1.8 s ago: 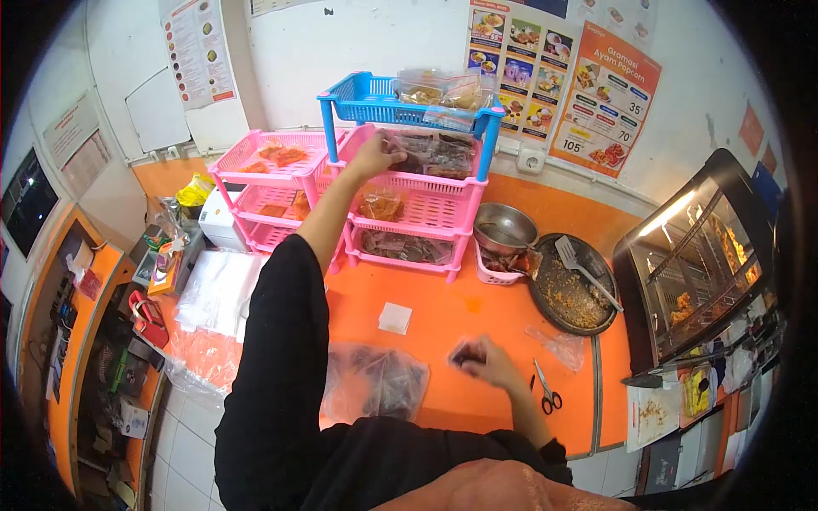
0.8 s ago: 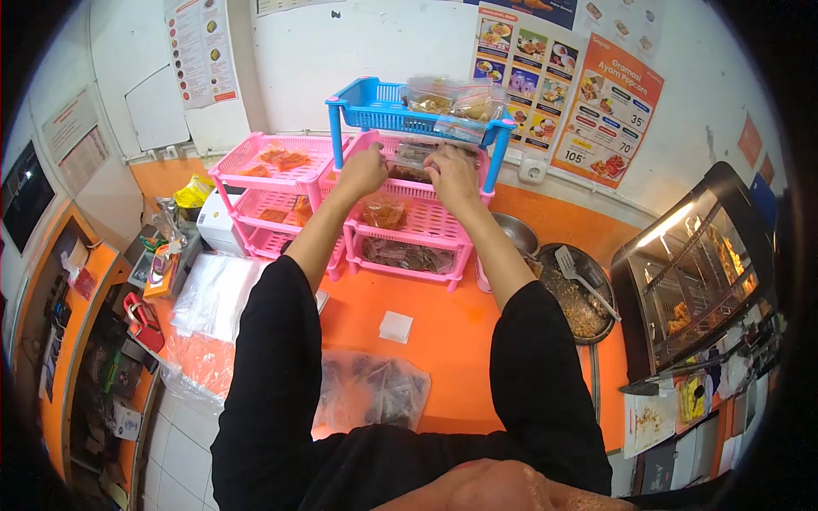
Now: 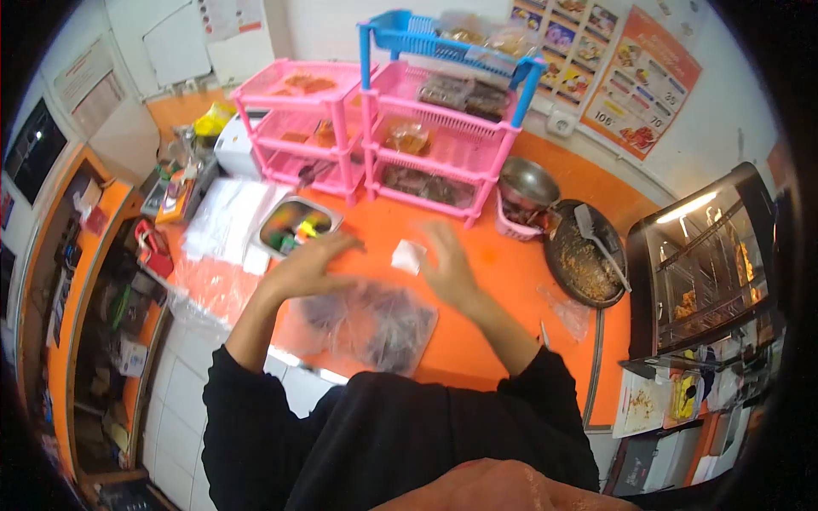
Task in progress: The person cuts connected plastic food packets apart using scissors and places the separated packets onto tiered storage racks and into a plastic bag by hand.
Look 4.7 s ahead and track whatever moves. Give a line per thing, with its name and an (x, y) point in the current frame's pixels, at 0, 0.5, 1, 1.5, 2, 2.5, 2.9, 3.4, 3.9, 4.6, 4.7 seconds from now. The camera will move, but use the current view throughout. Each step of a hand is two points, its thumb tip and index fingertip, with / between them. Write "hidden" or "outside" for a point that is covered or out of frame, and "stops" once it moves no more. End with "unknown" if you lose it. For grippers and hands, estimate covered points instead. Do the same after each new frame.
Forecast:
black-handled scissors: (543, 333) (543, 333) (543, 333) (543, 333) (543, 333) (549, 347) (552, 357) (547, 343) (488, 369) (477, 368) (474, 366)
large clear plastic bag of packets: (362, 327) (356, 320) (355, 312) (340, 321) (322, 324) (329, 323) stops
strip of connected dark sauce packets: hidden hidden hidden (362, 316) (458, 305) (449, 343) (434, 315) (434, 313) (447, 330) (452, 347) (450, 346)
left hand: (355, 285)/(359, 250) (337, 311)/(338, 293) (304, 296)/(298, 297) (276, 288)/(280, 295) (284, 287)/(268, 272) (448, 330)/(445, 326) (431, 319)/(422, 285) (435, 332)/(434, 282) (441, 355)/(452, 304) (446, 363)/(461, 321) (443, 359)/(457, 321)
right hand: (417, 247)/(415, 229) (382, 346)/(376, 333) (340, 308)/(339, 289) (361, 330)/(368, 305) (465, 300)/(464, 287) (532, 315)/(534, 306) (546, 374)/(558, 371) (544, 359)/(539, 356) (497, 389)/(501, 385) (483, 383)/(488, 385) (480, 380)/(485, 385)

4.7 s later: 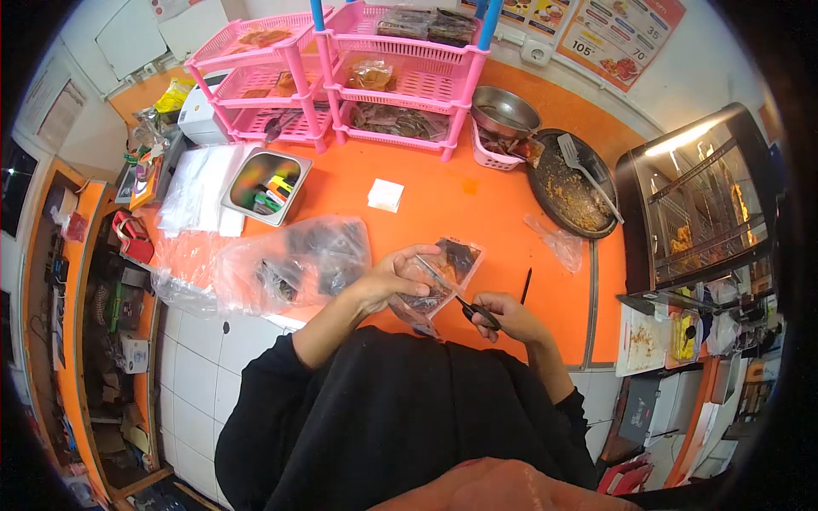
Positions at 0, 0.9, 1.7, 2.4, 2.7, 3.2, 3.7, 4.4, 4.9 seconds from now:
black-handled scissors: (463, 301) (484, 256) (494, 301) (476, 301) (473, 302) (470, 298) (459, 298) (461, 264) (489, 273)
strip of connected dark sauce packets: (435, 281) (435, 290) (412, 273) (419, 295) (420, 297) (435, 301) (427, 302) (421, 293) (404, 266)
left hand: (427, 295)/(440, 253) (434, 286)/(423, 243) (409, 273)/(400, 233) (417, 302)/(437, 268) (419, 304)/(438, 275) (438, 294)/(446, 284) (433, 291)/(442, 288) (430, 282)/(426, 254) (402, 267)/(404, 223)
right hand: (471, 316)/(477, 322) (463, 274)/(463, 265) (512, 320)/(512, 323) (486, 312)/(496, 321) (484, 313)/(494, 322) (504, 316)/(489, 326) (477, 305)/(476, 322) (437, 289)/(440, 271) (495, 294)/(494, 301)

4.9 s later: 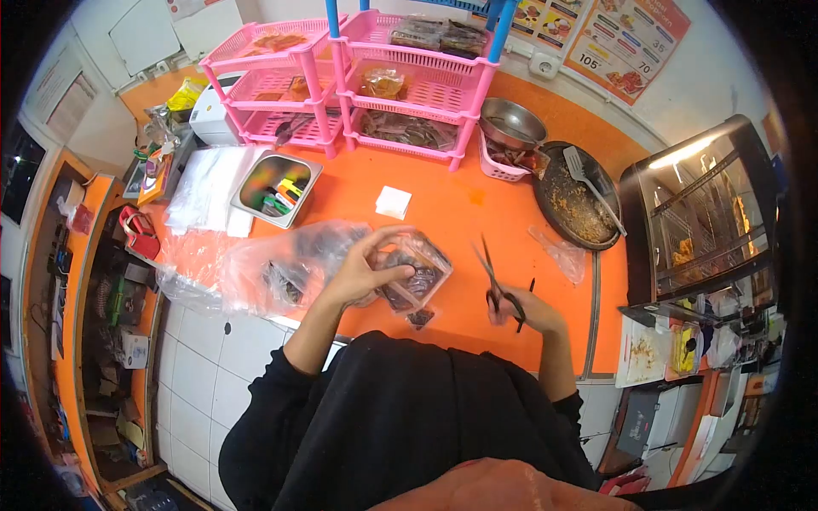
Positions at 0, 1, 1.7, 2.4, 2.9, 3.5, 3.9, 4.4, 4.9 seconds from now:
black-handled scissors: (493, 281) (460, 304) (455, 285) (484, 288) (465, 303) (453, 306) (442, 303) (467, 280) (479, 278)
strip of connected dark sauce packets: (412, 271) (426, 280) (431, 297) (403, 251) (426, 270) (428, 280) (418, 295) (411, 294) (413, 312)
left hand: (410, 272)/(413, 230) (416, 298)/(426, 248) (425, 305)/(431, 263) (402, 265)/(399, 243) (416, 292)/(419, 248) (418, 300)/(427, 249) (425, 306)/(439, 270) (416, 298)/(417, 268) (296, 284)/(277, 272)
right hand: (499, 301)/(498, 308) (466, 323)/(478, 332) (452, 304)/(448, 304) (493, 306)/(487, 315) (479, 325)/(490, 333) (461, 322)/(471, 333) (445, 311)/(452, 329) (472, 293)/(466, 309) (483, 285)/(475, 303)

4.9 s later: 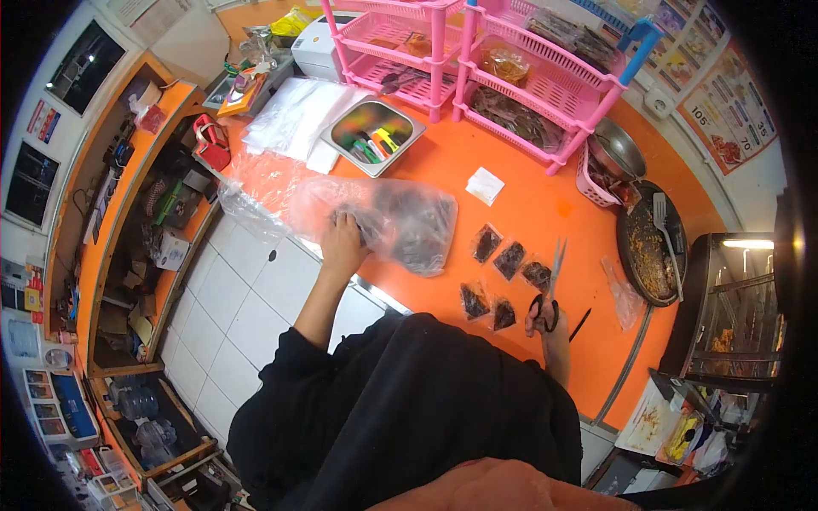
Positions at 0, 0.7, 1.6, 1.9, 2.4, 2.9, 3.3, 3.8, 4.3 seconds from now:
black-handled scissors: (551, 291) (568, 291) (562, 287) stops
strip of connected dark sauce packets: hidden hidden (365, 222) (371, 227) (369, 233) (362, 230) (360, 221) (379, 221) (409, 170)
left hand: (366, 236)/(351, 218) (388, 238)/(376, 234) (371, 237)/(355, 217) (372, 237)/(365, 216) (358, 215)/(355, 206) (351, 222)/(353, 209) (351, 225)/(349, 209) (369, 222)/(365, 203) (386, 237)/(381, 207)
right hand: (551, 299)/(536, 314) (564, 304)/(576, 311) (394, 247)/(386, 231) (398, 234)/(395, 217) (394, 237)/(389, 222) (394, 240)/(388, 224) (396, 237)/(395, 217) (394, 228)/(398, 212) (443, 153)/(436, 152)

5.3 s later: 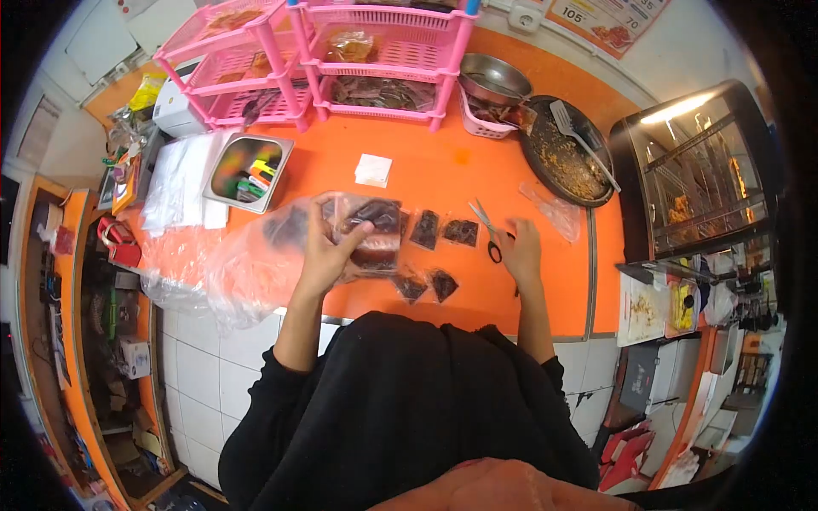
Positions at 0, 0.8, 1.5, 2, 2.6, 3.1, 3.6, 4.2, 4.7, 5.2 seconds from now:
black-handled scissors: (491, 233) (487, 262) (480, 277) (464, 280) (456, 248) (468, 228) (471, 276) (447, 278) (457, 256) (483, 238)
strip of connected dark sauce packets: (368, 235) (410, 222) (433, 249) (440, 267) (422, 258) (416, 251) (420, 245) (430, 264) (426, 265) (412, 253)
left hand: (369, 225)/(346, 198) (405, 263)/(402, 188) (426, 271)/(433, 215) (441, 286)/(448, 230) (430, 252)/(419, 221) (419, 268)/(391, 217) (419, 269)/(424, 216) (428, 283)/(435, 236) (431, 263)/(431, 223) (410, 264)/(398, 214)
right hand: (500, 230)/(511, 220) (504, 281)/(505, 282) (499, 294)/(510, 295) (469, 285)/(470, 296) (448, 276)/(443, 274) (455, 248)/(453, 253) (493, 297)/(492, 304) (458, 291)/(462, 305) (446, 273)/(437, 260) (484, 252)/(475, 253)

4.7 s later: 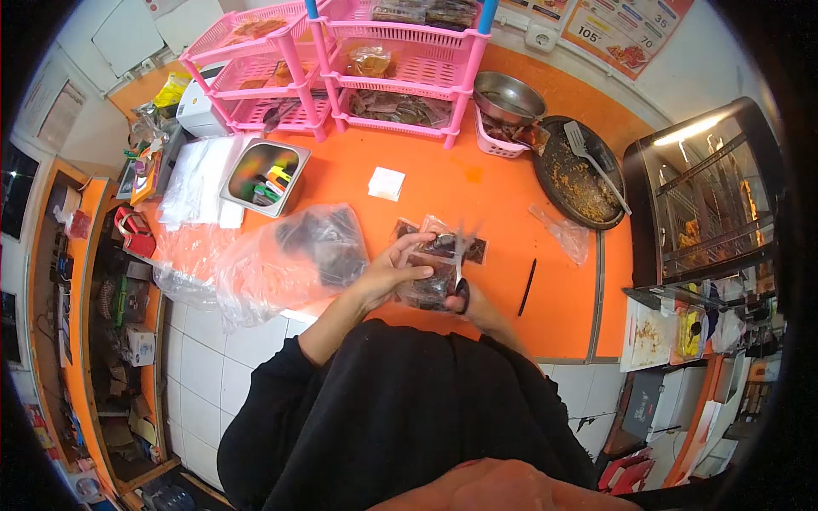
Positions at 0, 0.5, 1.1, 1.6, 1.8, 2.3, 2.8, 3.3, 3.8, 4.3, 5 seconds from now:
black-handled scissors: (460, 271) (488, 256) (466, 299) (453, 300) (444, 297) (439, 297) (433, 293) (450, 273) (470, 254) (475, 245) (496, 221)
strip of connected dark sauce packets: (428, 277) (415, 265) (425, 272) (427, 288) (422, 288) (417, 283) (424, 292) (418, 283) (424, 273) (428, 273) (437, 243)
left hand: (433, 275)/(436, 238) (412, 275)/(403, 226) (422, 287)/(427, 236) (427, 296)/(437, 255) (422, 292)/(431, 254) (417, 289)/(425, 247) (420, 298)/(432, 256) (422, 288)/(428, 242) (417, 271)/(417, 251) (413, 269)/(418, 255) (414, 278)/(413, 255)
right hand: (446, 286)/(440, 274) (487, 269)/(478, 269) (477, 321)/(490, 328) (456, 314)/(467, 327) (450, 312)/(465, 327) (444, 311)/(463, 327) (439, 310)/(449, 329) (443, 280)/(432, 283) (444, 269)/(440, 262) (447, 255)/(442, 252) (468, 221)/(458, 216)

